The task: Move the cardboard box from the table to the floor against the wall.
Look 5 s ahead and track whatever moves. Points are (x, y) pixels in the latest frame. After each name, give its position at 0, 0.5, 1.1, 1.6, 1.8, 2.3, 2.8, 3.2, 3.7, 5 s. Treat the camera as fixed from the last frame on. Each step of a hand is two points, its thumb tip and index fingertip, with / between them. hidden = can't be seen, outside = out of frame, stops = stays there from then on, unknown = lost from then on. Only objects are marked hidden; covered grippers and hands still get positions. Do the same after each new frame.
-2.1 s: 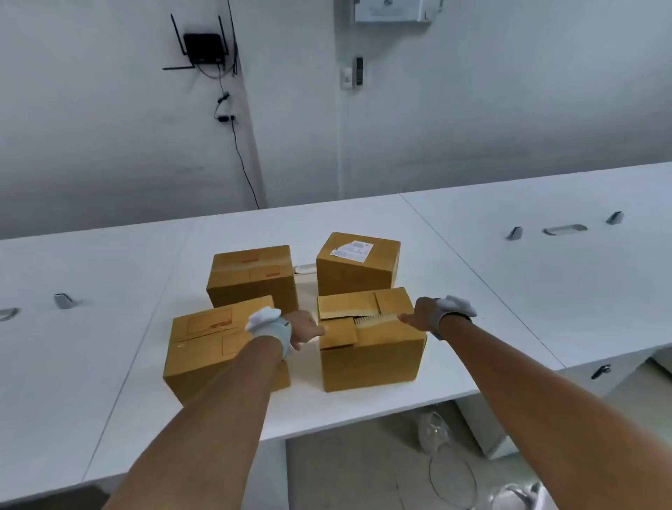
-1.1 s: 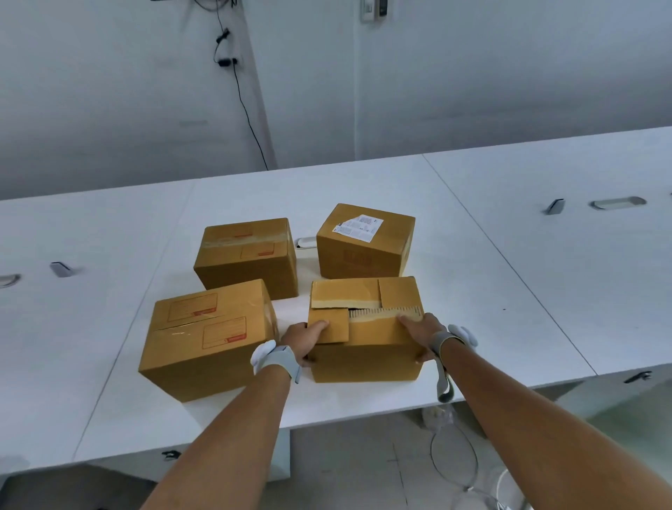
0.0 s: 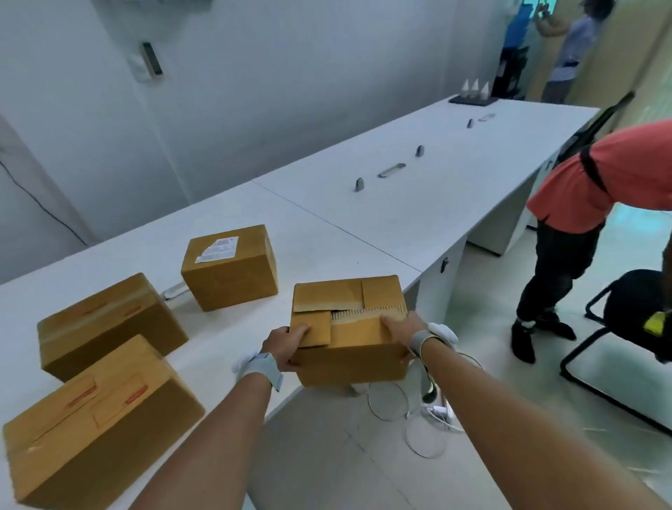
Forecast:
cardboard box with torn folded flaps: (350, 330) (492, 434) outside hidden hidden hidden hidden hidden hidden hidden
left hand: (316, 325)/(305, 335) (438, 403)/(417, 399) outside unknown
right hand: (389, 318)/(408, 323) (558, 452)/(571, 456) outside unknown

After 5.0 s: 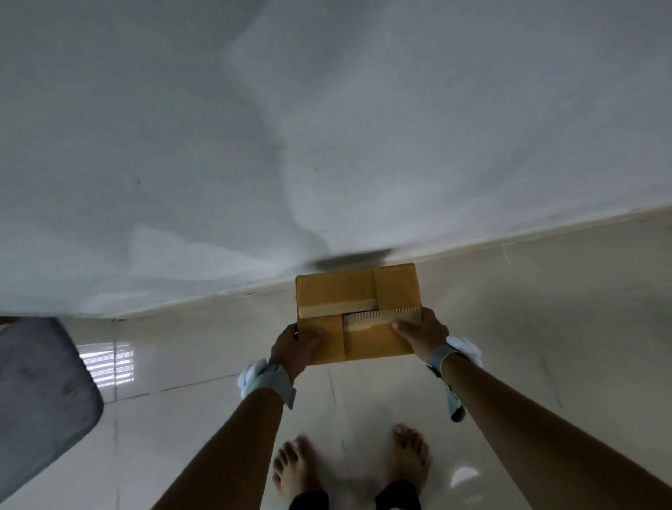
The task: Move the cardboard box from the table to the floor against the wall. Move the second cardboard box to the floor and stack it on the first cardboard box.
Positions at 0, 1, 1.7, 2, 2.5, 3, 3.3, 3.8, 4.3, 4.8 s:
cardboard box with torn folded flaps: (359, 313) (352, 303) (337, 317) (337, 317) (337, 317) (337, 317) hidden hidden hidden hidden
left hand: (323, 329)/(307, 328) (323, 319)/(308, 318) (277, 306)/(264, 299) (176, 335)/(173, 338) unknown
right hand: (392, 321)/(413, 314) (382, 308)/(403, 300) (372, 292)/(398, 274) (329, 307)/(380, 290) unknown

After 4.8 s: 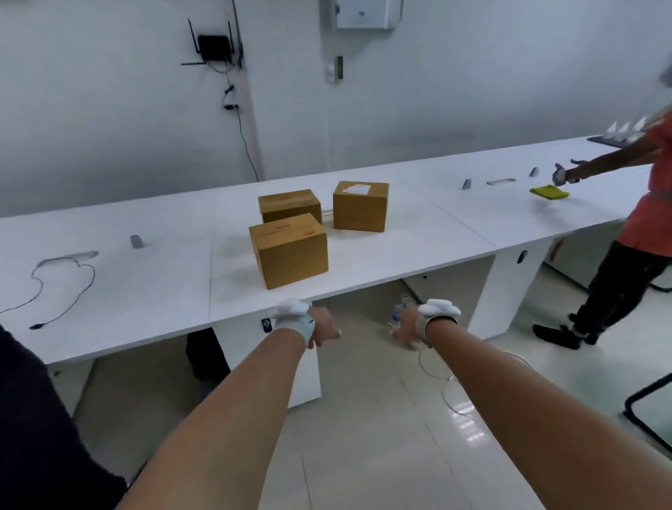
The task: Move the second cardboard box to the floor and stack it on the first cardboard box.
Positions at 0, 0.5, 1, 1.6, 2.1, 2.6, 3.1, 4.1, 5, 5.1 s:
cardboard box with red printed labels: (289, 250) (289, 250) (289, 250) (289, 250) (289, 249) (286, 234) (295, 239) (279, 332) outside outside
left hand: (335, 328)/(321, 333) (309, 265)/(300, 272) (302, 234)/(294, 241) (267, 234)/(253, 238) (264, 233)/(254, 246) (261, 216)/(253, 230) (277, 217)/(269, 235) (274, 328)/(267, 355) outside unknown
right hand: (379, 329)/(399, 327) (342, 262)/(360, 262) (330, 232)/(343, 233) (308, 224)/(321, 226) (305, 223)/(317, 229) (304, 207)/(312, 213) (315, 208)/(321, 215) (296, 282)/(300, 283) outside outside

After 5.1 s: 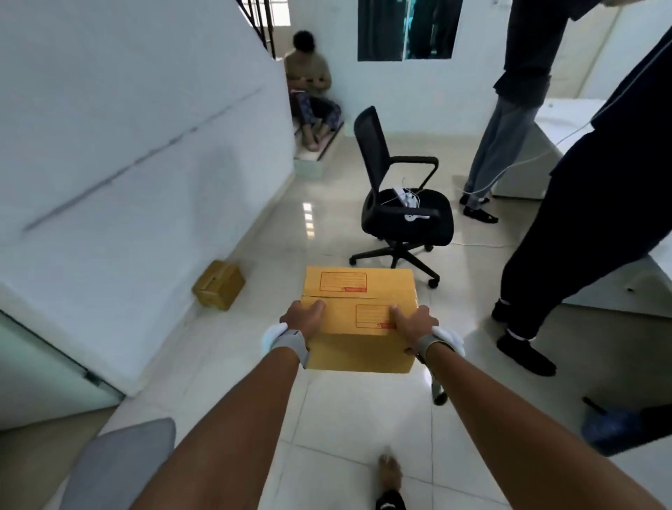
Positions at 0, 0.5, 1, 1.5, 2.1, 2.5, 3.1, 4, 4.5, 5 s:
cardboard box with red printed labels: (359, 319) (317, 253) (266, 215) (233, 192) (208, 175) (190, 190) (187, 217) (202, 256) stops
left hand: (321, 298)/(306, 306) (282, 241)/(270, 257) (237, 209)/(229, 223) (206, 188)/(200, 203) (188, 178)/(183, 193) (171, 195)/(167, 208) (174, 224)/(171, 235) (192, 264)/(191, 272) (194, 264)/(191, 274) (176, 240)/(170, 248)
right hand: (389, 304)/(411, 313) (335, 236)/(353, 244) (280, 202)/(298, 210) (244, 180)/(259, 186) (215, 163)/(226, 169) (195, 177)/(207, 182) (195, 208)/(201, 211) (212, 247)/(216, 246) (213, 248)/(217, 245) (199, 224)/(201, 223)

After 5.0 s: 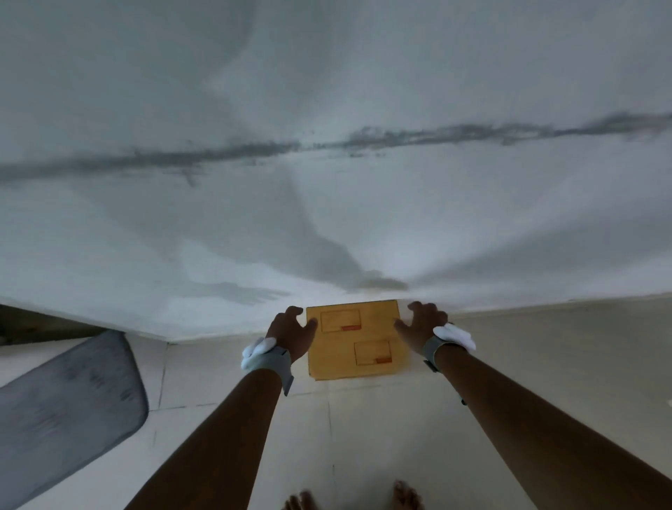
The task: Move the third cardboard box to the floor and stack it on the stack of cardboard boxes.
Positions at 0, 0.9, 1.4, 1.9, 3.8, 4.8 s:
left hand: (314, 318)/(299, 309) (329, 337)/(282, 350) outside unknown
right hand: (395, 319)/(410, 308) (473, 410)/(542, 462) outside unknown

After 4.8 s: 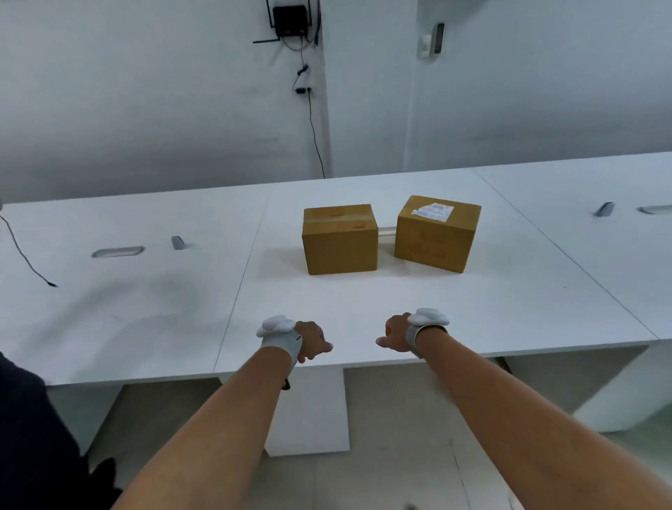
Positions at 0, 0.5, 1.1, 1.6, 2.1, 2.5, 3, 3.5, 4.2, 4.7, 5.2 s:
cardboard box sealed with clear tape: (340, 239) (340, 239) (340, 235) (341, 238) (342, 235) (347, 239) (360, 279) (326, 333) outside outside hidden
left hand: (330, 347)/(319, 351) (335, 278)/(326, 288) (313, 220)/(301, 223) (313, 221)/(308, 233) (313, 216)/(306, 230) (318, 221)/(310, 237) (330, 263)/(322, 280) (291, 332)/(274, 353) outside unknown
right hand: (377, 342)/(396, 342) (377, 266)/(387, 265) (358, 224)/(373, 223) (358, 220)/(373, 228) (360, 215)/(376, 221) (368, 220)/(379, 232) (386, 253)/(398, 264) (351, 303)/(364, 314) outside outside unknown

